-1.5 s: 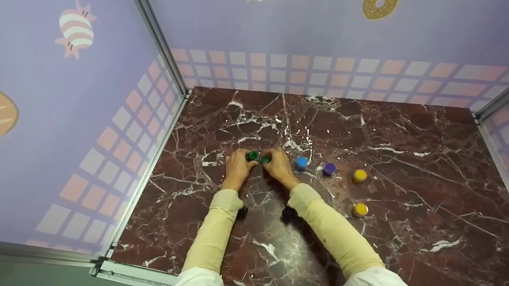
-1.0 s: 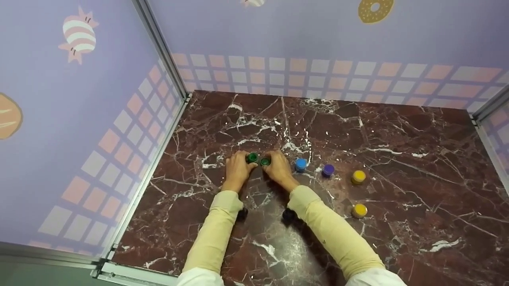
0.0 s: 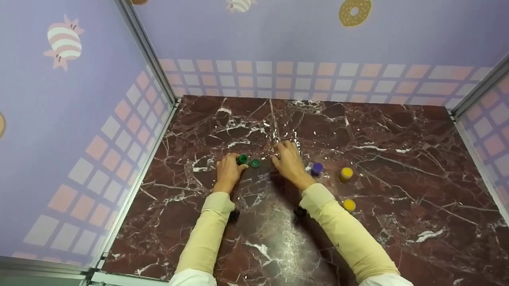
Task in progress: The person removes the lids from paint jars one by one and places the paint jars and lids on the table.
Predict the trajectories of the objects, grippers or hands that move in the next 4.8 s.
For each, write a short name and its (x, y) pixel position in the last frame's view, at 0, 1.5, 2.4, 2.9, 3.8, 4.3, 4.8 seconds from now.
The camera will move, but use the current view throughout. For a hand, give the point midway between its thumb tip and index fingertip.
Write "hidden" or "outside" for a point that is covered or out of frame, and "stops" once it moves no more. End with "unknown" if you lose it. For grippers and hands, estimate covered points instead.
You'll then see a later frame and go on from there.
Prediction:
blue paint jar: hidden (290, 170) (285, 193) (285, 204) (285, 216) stops
blue jar lid: hidden (290, 167) (285, 190) (285, 201) (285, 213) stops
right hand: (270, 149) (284, 163) (280, 186) (281, 199) (280, 211) stops

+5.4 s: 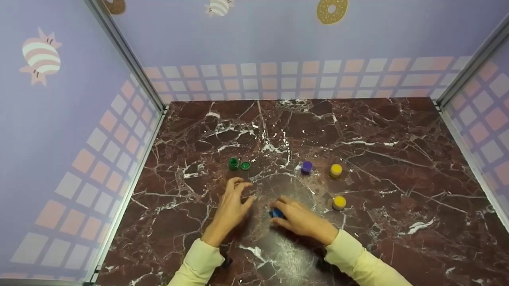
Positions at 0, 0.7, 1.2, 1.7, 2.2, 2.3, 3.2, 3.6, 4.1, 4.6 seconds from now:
left hand: (250, 188) (264, 211) (272, 213) (273, 211) stops

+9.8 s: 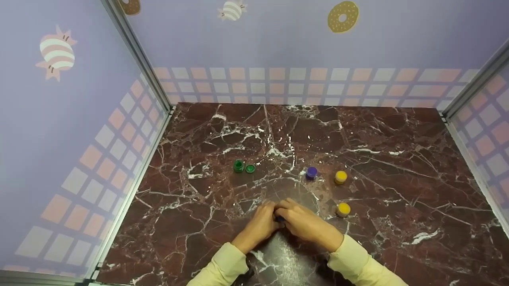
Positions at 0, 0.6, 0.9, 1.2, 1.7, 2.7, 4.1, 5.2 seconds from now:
right hand: (278, 216) (279, 205) (280, 207) (277, 210) (277, 209) (278, 218) (279, 208) (278, 212)

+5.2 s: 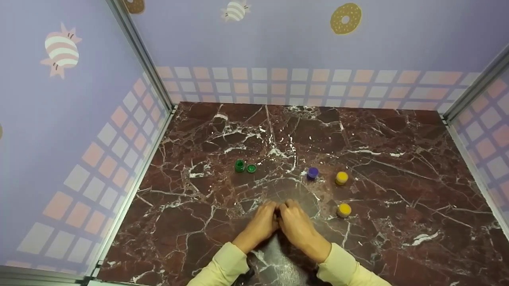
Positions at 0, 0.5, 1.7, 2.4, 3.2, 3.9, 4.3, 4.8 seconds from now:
blue paint jar: hidden hidden (280, 216) (283, 217) (281, 207) (277, 192) (276, 184) (275, 175)
blue jar lid: hidden hidden (288, 212) (295, 210) (303, 210) (299, 204) (297, 199) (298, 189)
left hand: (275, 214) (276, 213) (279, 214) (281, 215) (278, 204) (274, 190) (273, 181) (271, 172)
right hand: (279, 212) (277, 211) (283, 209) (291, 206) (297, 206) (295, 198) (294, 193) (295, 184)

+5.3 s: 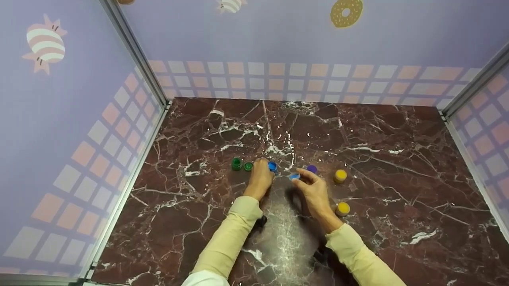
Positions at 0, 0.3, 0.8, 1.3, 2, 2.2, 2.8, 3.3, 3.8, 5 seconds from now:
blue jar lid: (293, 177) (289, 173) (284, 168) (283, 166) stops
right hand: (292, 172) (287, 169) (281, 164) (281, 162) (278, 162) (278, 162) (278, 163) (278, 163) (279, 162) (285, 165)

